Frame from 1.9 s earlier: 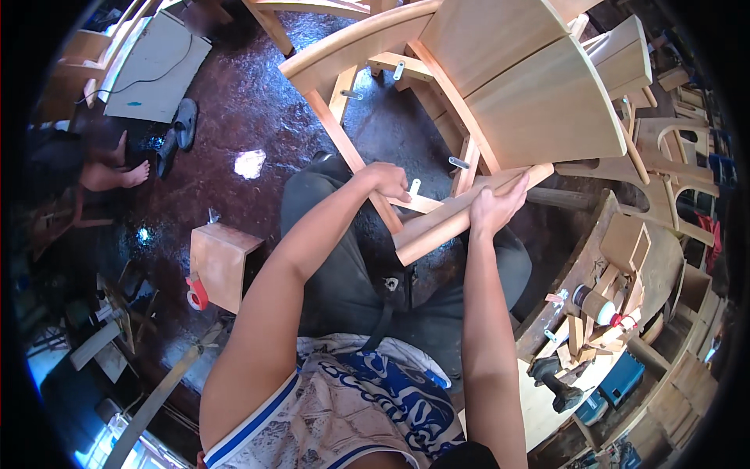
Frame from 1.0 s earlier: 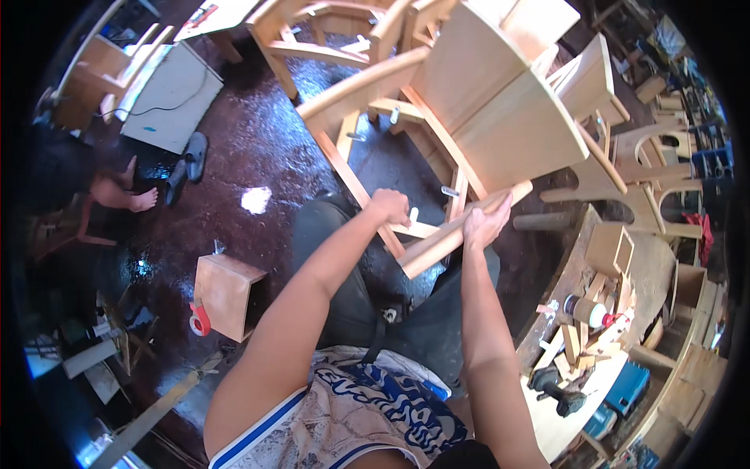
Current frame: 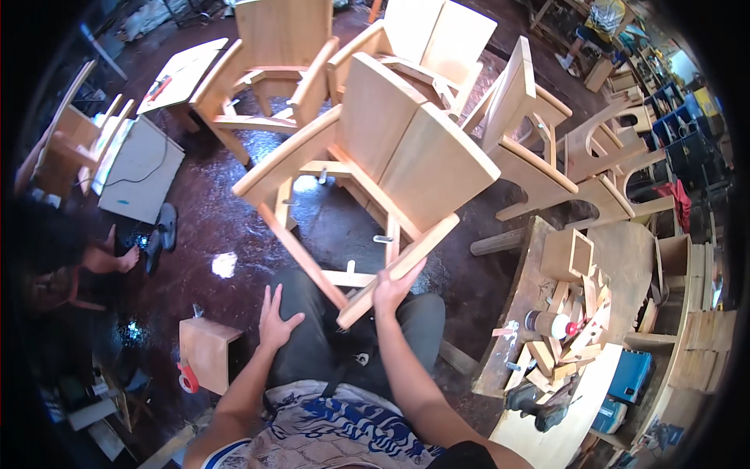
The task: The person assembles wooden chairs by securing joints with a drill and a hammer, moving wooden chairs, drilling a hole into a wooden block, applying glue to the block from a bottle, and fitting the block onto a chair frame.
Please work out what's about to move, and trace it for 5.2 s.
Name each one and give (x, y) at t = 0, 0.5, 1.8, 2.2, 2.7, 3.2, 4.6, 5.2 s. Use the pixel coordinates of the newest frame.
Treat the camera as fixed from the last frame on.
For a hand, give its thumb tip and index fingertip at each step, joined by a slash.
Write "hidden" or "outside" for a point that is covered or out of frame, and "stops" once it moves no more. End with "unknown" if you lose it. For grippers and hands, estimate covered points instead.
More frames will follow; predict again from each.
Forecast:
wooden armchair frame with corner braces: (375, 193) (388, 210) (377, 174) (387, 187) (363, 186) (302, 329) outside outside
left hand: (301, 317)/(278, 286) (310, 318)/(292, 307) (357, 423)/(358, 420) (357, 295)/(370, 303) (338, 315)/(352, 316) outside outside (196, 415)/(210, 415)
right hand: (384, 272)/(426, 259) (389, 272)/(417, 258) (440, 144)/(438, 140) (424, 117)/(414, 117) (390, 113)/(390, 111) (249, 383)/(238, 361) (228, 414)/(227, 408) (136, 203)/(140, 206)

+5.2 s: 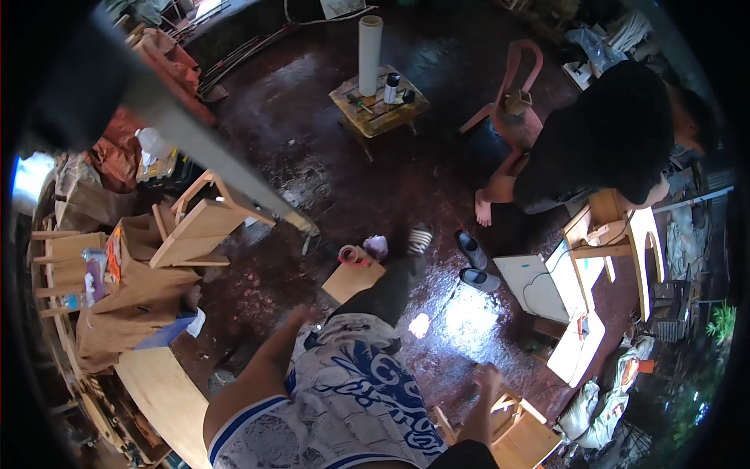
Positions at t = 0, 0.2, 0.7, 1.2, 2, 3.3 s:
left hand: (329, 311)/(325, 313) (370, 238)/(368, 240) outside outside outside outside
right hand: (494, 370)/(492, 366) (458, 315)/(456, 307) (507, 180)/(506, 181) (503, 38)/(501, 39) (543, 61)/(543, 65) (571, 47)/(570, 49)

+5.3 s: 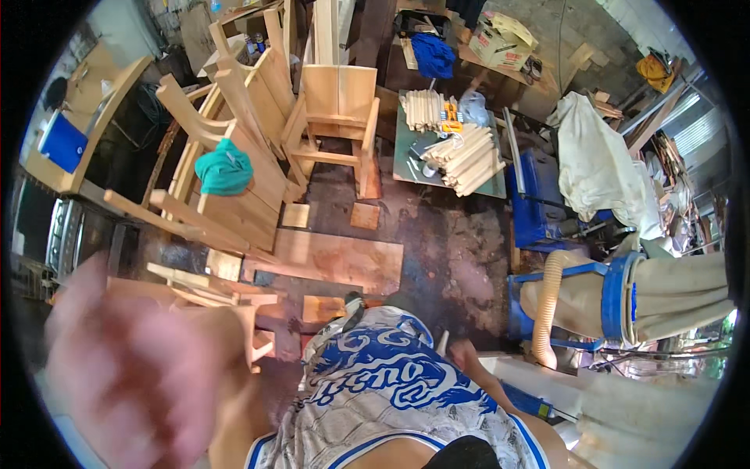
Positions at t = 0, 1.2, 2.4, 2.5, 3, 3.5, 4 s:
wooden armchair frame without braces: (335, 123) (335, 123) (340, 111) (343, 110) (352, 122) (362, 162) (394, 220)
right hand: (448, 349)/(449, 349) (379, 145)/(378, 144) (384, 130)/(391, 133) (387, 131)/(393, 134) (404, 161)/(412, 164) (400, 219)/(409, 224) (397, 292)/(404, 305)

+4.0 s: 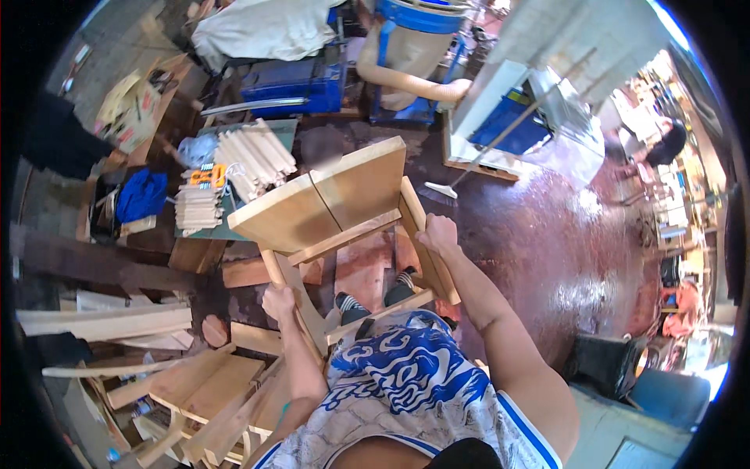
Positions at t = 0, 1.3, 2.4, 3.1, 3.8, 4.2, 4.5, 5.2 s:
wooden armchair frame without braces: (342, 240) (612, 278) (666, 262) (676, 264) (695, 240) (704, 217) (706, 204) (692, 184)
left hand: (288, 289)/(279, 288) (614, 222)/(614, 219) (671, 233)/(672, 232) (676, 238)/(675, 234) (693, 220)/(694, 218) (701, 203)/(701, 200) (702, 191)/(702, 189) (686, 173)/(686, 172)
right hand: (420, 235)/(431, 227) (595, 327)/(592, 336) (659, 293)/(659, 299) (674, 288)/(674, 292) (693, 264)/(693, 265) (702, 242)/(703, 243) (706, 228)/(706, 228) (696, 203)/(696, 204)

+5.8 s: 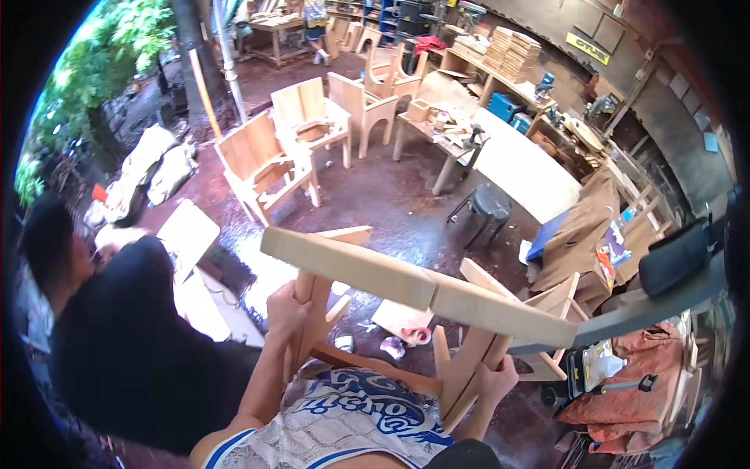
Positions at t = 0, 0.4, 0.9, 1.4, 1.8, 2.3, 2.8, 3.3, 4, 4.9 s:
wooden armchair frame without braces: (404, 305) (404, 219) (390, 137) (375, 126) (374, 142) (371, 150) (363, 151) (374, 150) (379, 145) (378, 140)
black round stool: (486, 211) (486, 211) (486, 211) (486, 211) (486, 211) (486, 211) (496, 207) (474, 228) (438, 234) hidden
left hand: (312, 299)/(304, 290) (329, 190)/(321, 185) (340, 126)/(334, 125) (349, 131)/(344, 132) (357, 147)/(353, 149) (353, 150)/(347, 153) (349, 146)/(344, 154) (358, 147)/(355, 155) (366, 148)/(358, 149) (380, 164)/(373, 166)
right hand: (488, 359)/(497, 355) (479, 240)/(487, 241) (453, 122)/(457, 121) (415, 111)/(418, 111) (409, 126)/(411, 126) (420, 141)/(419, 140) (475, 201)/(478, 203) (455, 213)/(461, 217) (458, 206)/(460, 210) (458, 178)/(456, 179)

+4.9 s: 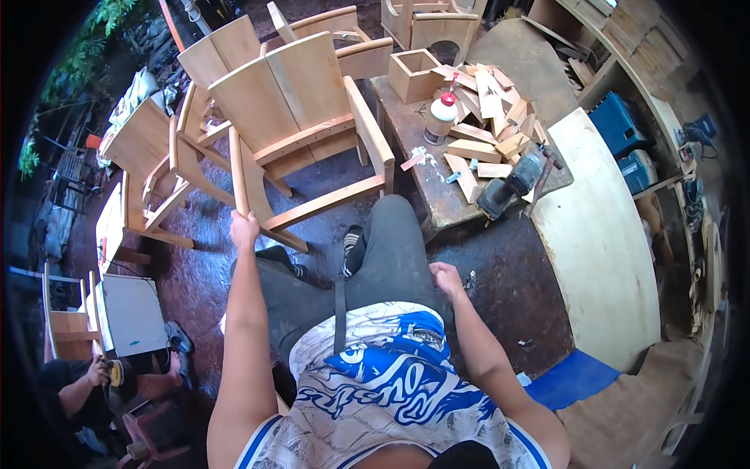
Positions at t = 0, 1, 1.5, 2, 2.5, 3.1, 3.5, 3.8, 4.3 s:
angled wooden block with metal tab: (463, 177) (452, 186) (404, 219) (405, 225) (418, 242) (414, 224) stops
left hand: (252, 213)/(239, 214) (315, 241)/(312, 231) (368, 223)/(367, 193) (382, 233)/(393, 208) (409, 257)/(406, 244) (411, 241)/(409, 235) (412, 240)/(410, 234) (415, 246)/(411, 241) (408, 243)/(408, 239)
right hand: (431, 268)/(428, 269) (461, 203)/(472, 191) (417, 235)/(446, 199) (410, 239)/(434, 210) (431, 194)/(434, 191) (431, 109)/(435, 108) (431, 116)/(434, 113) (427, 113)/(430, 111) (399, 122)/(403, 121)

